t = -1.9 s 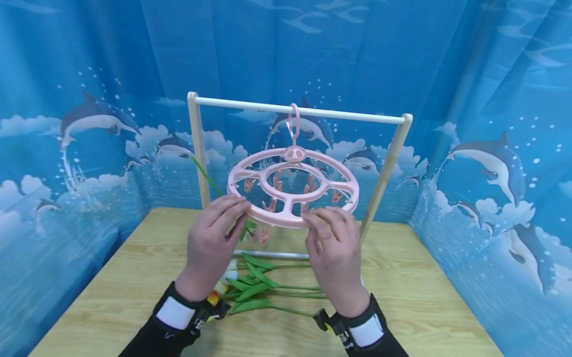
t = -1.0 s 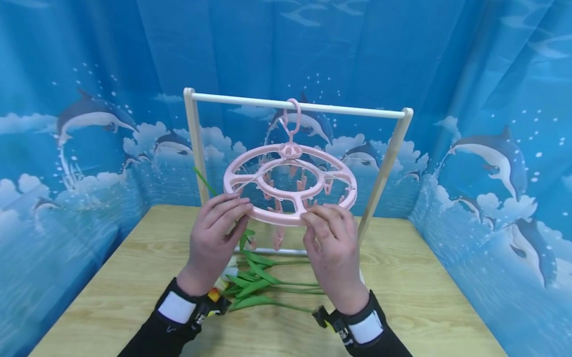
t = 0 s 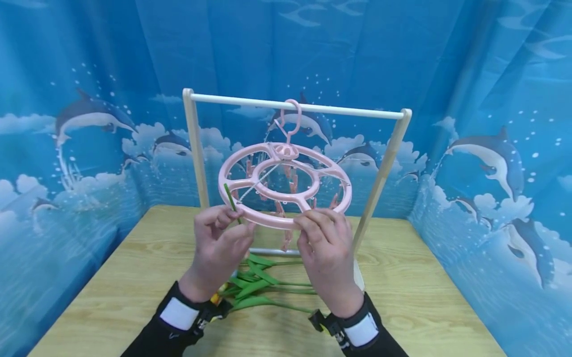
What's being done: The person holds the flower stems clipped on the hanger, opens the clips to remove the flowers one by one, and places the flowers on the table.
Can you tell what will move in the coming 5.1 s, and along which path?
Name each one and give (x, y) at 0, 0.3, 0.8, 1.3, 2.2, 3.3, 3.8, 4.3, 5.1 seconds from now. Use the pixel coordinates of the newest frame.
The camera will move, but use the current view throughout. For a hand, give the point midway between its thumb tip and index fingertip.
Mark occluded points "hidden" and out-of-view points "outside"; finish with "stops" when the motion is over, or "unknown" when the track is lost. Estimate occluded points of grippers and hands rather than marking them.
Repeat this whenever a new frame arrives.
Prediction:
artificial tulip with green stem: (240, 222) (240, 222) (240, 230) (244, 232) (261, 235) (280, 245) (283, 247) (288, 246) (298, 244)
left hand: (249, 228) (243, 221) (245, 213) (259, 220) (241, 210) (261, 222) (239, 210) (243, 212) (257, 220)
right hand: (300, 223) (302, 223) (302, 221) (296, 223) (310, 218) (302, 222) (306, 220) stops

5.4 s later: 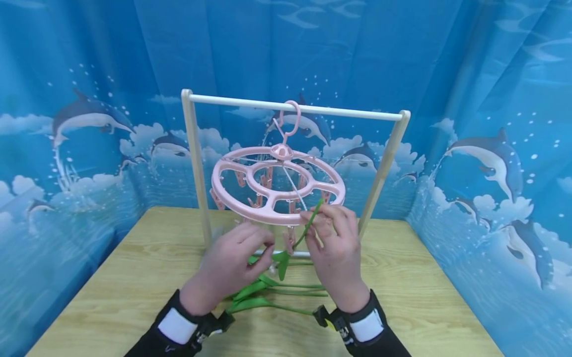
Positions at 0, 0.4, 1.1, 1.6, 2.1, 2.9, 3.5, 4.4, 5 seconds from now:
artificial tulip with green stem: (295, 245) (292, 248) (291, 243) (292, 231) (294, 230) (293, 234) (293, 237) stops
left hand: (273, 246) (286, 243) (280, 255) (270, 245) (268, 243) (273, 246) stops
right hand: (304, 220) (302, 222) (302, 218) (317, 214) (365, 213) (292, 229) (293, 236) (297, 232) (295, 230)

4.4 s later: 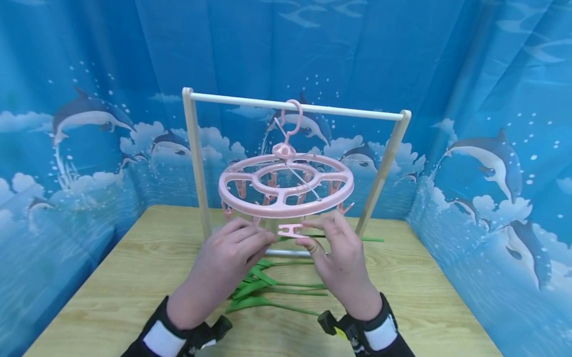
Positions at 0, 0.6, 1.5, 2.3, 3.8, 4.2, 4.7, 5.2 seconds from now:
artificial tulip with green stem: (292, 237) (291, 239) (286, 240) (281, 249) (279, 255) (278, 257) (278, 259) (277, 264)
left hand: (274, 247) (272, 248) (267, 251) (263, 255) (263, 257) (263, 259) (263, 265) (263, 269)
right hand: (298, 232) (296, 230) (316, 244) (312, 250) (305, 255) (301, 258) (300, 263) (300, 266)

